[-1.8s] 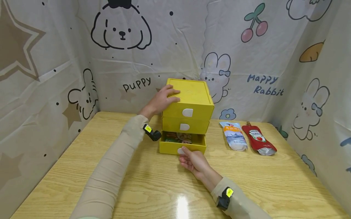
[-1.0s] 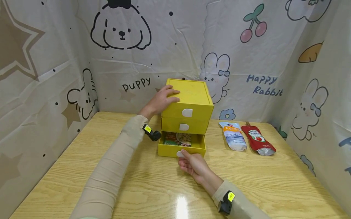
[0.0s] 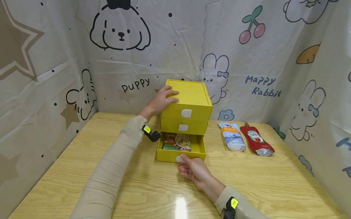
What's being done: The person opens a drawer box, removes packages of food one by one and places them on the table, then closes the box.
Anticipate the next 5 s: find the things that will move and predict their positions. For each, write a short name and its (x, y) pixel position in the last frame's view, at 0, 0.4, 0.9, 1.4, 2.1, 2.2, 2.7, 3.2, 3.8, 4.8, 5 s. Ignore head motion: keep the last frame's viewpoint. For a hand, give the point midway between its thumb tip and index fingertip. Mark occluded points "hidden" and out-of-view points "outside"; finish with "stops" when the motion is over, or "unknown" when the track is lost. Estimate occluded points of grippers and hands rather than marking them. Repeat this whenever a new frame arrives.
yellow drawer with white tab: (181, 153) (181, 154) (181, 156) (181, 158) (181, 161) (181, 161) (181, 163) stops
right hand: (179, 157) (178, 158) (178, 159) (179, 163) (178, 167) (178, 167) (179, 171) (179, 171) (184, 174) (187, 137) (184, 137)

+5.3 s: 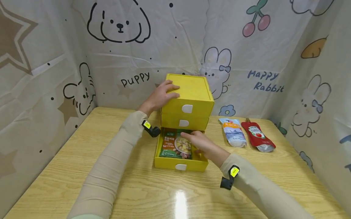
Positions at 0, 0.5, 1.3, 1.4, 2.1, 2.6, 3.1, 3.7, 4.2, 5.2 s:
green soup packet: (177, 144) (177, 144) (176, 143) (176, 143) (179, 141) (182, 143) (187, 146) (202, 147) (215, 150) (236, 161)
right hand: (184, 134) (180, 137) (181, 137) (182, 137) (185, 136) (188, 138) (196, 138) (211, 139) (224, 142) (245, 154)

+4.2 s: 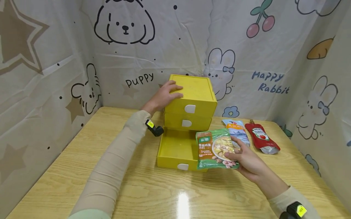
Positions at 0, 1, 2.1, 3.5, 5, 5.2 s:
green soup packet: (217, 150) (239, 162) (249, 166) stops
right hand: (226, 143) (248, 155) (256, 161) (254, 165) (209, 150) (199, 152)

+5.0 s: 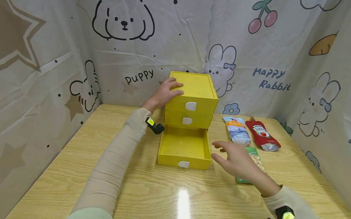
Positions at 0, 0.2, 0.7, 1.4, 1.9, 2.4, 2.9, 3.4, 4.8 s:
yellow drawer with white tab: (184, 156) (184, 156) (184, 156) (184, 156) (185, 156) (185, 153) (185, 151) (185, 149) (186, 145)
right hand: (210, 148) (200, 150) (177, 162) (180, 167) (181, 163) (183, 159) (183, 157) (183, 156) (182, 150)

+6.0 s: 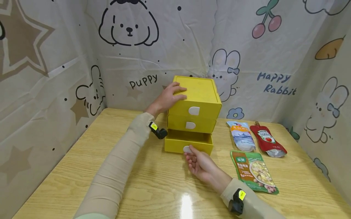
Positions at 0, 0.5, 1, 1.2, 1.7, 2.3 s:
yellow drawer with white tab: (189, 144) (189, 141) (188, 138) (189, 138) (189, 136) hidden
right hand: (186, 148) (186, 145) (186, 141) (186, 140) (186, 138) unknown

